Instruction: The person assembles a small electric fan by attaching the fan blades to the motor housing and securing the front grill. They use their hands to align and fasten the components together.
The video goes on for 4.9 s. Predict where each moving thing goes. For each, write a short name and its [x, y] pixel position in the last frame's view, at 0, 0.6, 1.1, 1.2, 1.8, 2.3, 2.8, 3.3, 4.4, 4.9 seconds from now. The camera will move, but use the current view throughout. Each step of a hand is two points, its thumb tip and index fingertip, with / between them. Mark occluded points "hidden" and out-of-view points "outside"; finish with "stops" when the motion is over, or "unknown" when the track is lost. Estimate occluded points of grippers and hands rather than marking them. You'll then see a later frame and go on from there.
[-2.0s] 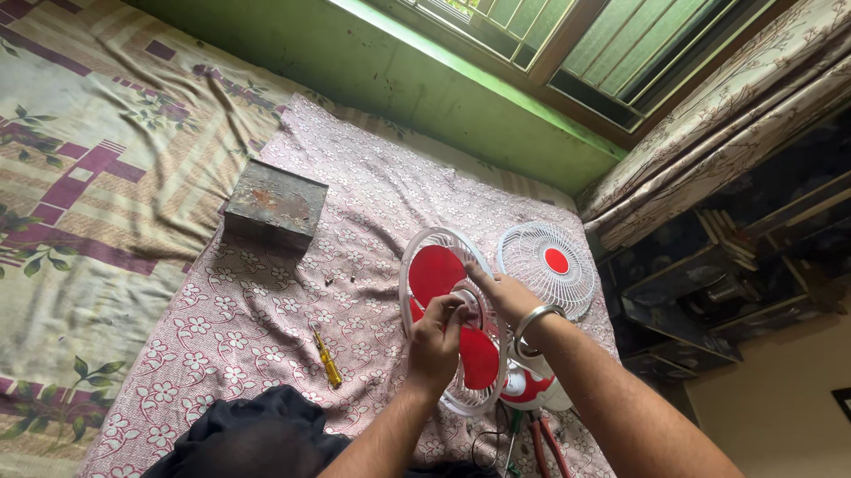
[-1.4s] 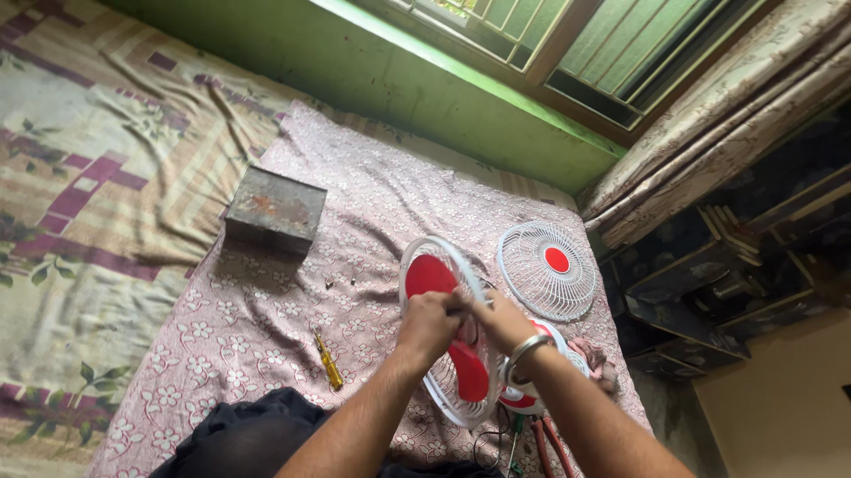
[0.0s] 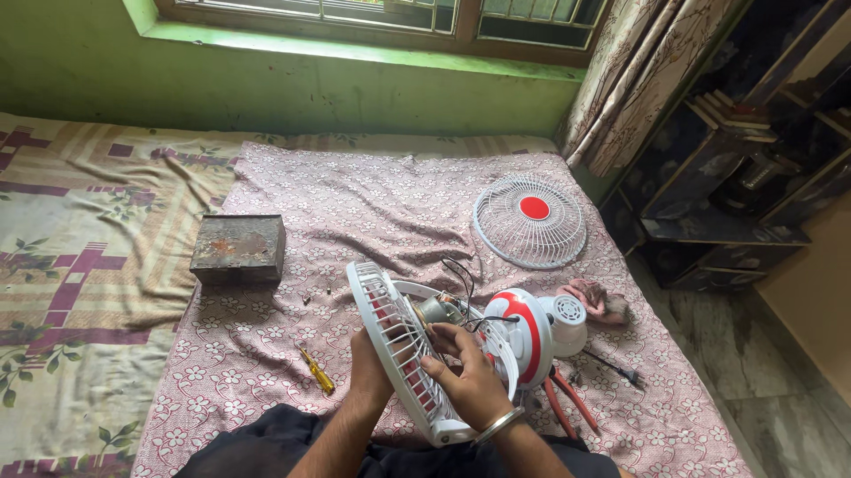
right hand: [425, 361]/[436, 328] [434, 358]/[435, 333] [439, 338]/[435, 311] [436, 337]/[433, 310] [436, 340]/[434, 312] [435, 340]/[434, 311] [434, 340]/[435, 310] [433, 354]/[433, 324] [424, 343]/[421, 329] [424, 342]/[420, 327]

